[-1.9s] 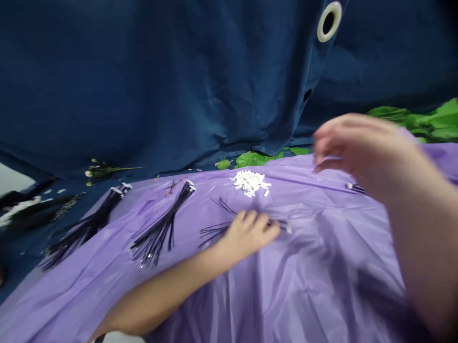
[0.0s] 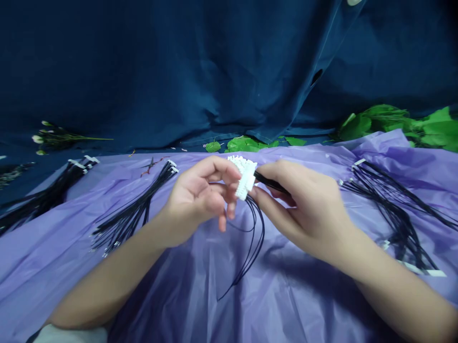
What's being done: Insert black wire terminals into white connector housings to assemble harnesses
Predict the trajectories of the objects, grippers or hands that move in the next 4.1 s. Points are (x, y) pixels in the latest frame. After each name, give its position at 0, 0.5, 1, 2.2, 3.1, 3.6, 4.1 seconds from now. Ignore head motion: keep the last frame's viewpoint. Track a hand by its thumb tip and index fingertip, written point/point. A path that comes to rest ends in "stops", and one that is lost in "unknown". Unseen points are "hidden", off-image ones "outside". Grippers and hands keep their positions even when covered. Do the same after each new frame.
black wire harness with white connector: (258, 224) (250, 232) (282, 202) (287, 214) stops
left hand: (228, 197)/(238, 179) (212, 169)/(219, 171) (243, 195)/(238, 203) (251, 210)/(247, 215) (250, 210)/(251, 213) (250, 210)/(249, 214) (249, 209)/(246, 208)
right hand: (256, 193)/(255, 191) (231, 223)/(226, 227) unknown

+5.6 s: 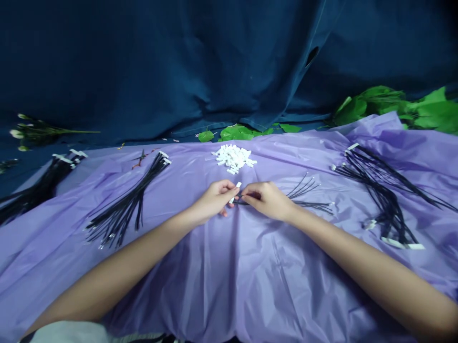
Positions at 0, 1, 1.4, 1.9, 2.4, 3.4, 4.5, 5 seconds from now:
black wire harness with white connector: (288, 202) (281, 199) (259, 200) (264, 245) (259, 245) (263, 243) (260, 242) (263, 247)
small white connector housing: (238, 185) (235, 184) (230, 184) (226, 176) (228, 180) (231, 182) (227, 179) (233, 185)
left hand: (243, 188)/(238, 193) (239, 189)/(230, 194) (233, 188)/(228, 190) (226, 179)/(228, 180) (229, 183)/(231, 186) (232, 188)/(233, 190) (228, 183)/(229, 187) (234, 191)/(235, 191)
right hand: (245, 198)/(243, 201) (291, 190)/(285, 190) (262, 205)/(262, 205) (246, 212)/(244, 215) (225, 194)/(229, 198) (235, 195)/(237, 201) (299, 119)/(284, 115) (234, 185)/(237, 187)

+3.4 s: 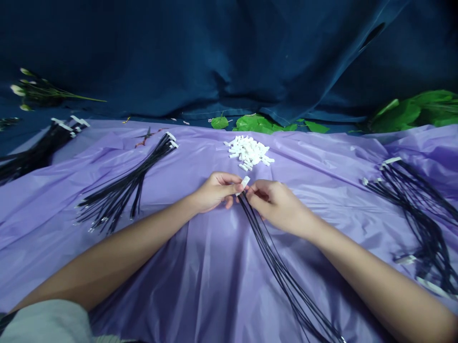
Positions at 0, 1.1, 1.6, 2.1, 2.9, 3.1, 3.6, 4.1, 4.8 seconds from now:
right hand: (248, 197)/(249, 204) (364, 112)/(344, 104) (251, 186)/(252, 188) (249, 186)/(255, 193) (262, 188)/(260, 190) (258, 188)/(258, 191) (256, 190)/(256, 192) (256, 192)/(256, 189) (254, 194)/(256, 196)

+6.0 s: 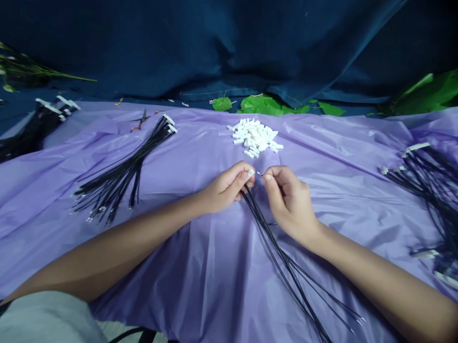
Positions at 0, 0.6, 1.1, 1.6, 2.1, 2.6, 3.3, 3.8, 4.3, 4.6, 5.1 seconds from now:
left hand: (250, 174)/(252, 182) (250, 175)/(253, 183) (251, 176)/(253, 184) (248, 180)/(253, 186) (249, 182)/(252, 186) (250, 179)/(252, 185) (251, 176)/(251, 186) (252, 174)/(251, 184) (252, 168)/(251, 180) (253, 168)/(250, 180) (251, 163)/(250, 175)
right hand: (266, 179)/(264, 182) (262, 184)/(262, 184) (262, 185)/(264, 187) (262, 186)/(270, 197) (260, 184)/(267, 189) (258, 185)/(261, 185) (261, 184)/(266, 189) (260, 182)/(263, 185) (262, 177)/(264, 180) (263, 177)/(262, 177) (259, 198)/(260, 198)

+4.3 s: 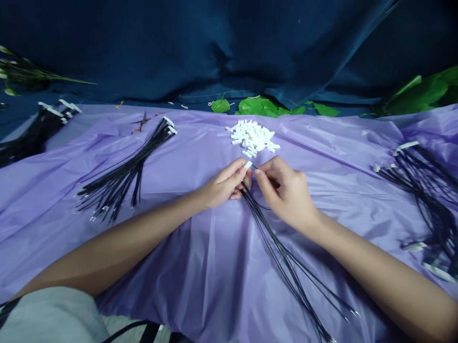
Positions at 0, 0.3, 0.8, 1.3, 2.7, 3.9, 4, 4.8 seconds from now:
right hand: (259, 175)/(261, 178) (259, 176)/(259, 176) (256, 196)/(257, 196) (269, 192)/(259, 192) (265, 176)/(263, 168) (265, 177)/(264, 179) (264, 176)/(264, 180) (261, 177)/(259, 180)

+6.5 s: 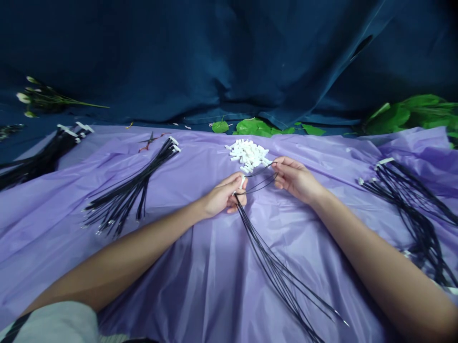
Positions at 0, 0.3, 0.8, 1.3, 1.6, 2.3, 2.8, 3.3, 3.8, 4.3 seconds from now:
black wire harness with white connector: (270, 261) (269, 261) (272, 258) (275, 256) (276, 255) (275, 252) (273, 249) stops
right hand: (276, 166)/(275, 165) (271, 167)/(272, 164) (255, 205)/(249, 206) (248, 199)/(246, 201) (248, 199)/(245, 201) (255, 197)/(249, 199) (300, 146)/(282, 165) (323, 139)/(320, 140) (262, 185)/(264, 182) (275, 173)/(270, 171)

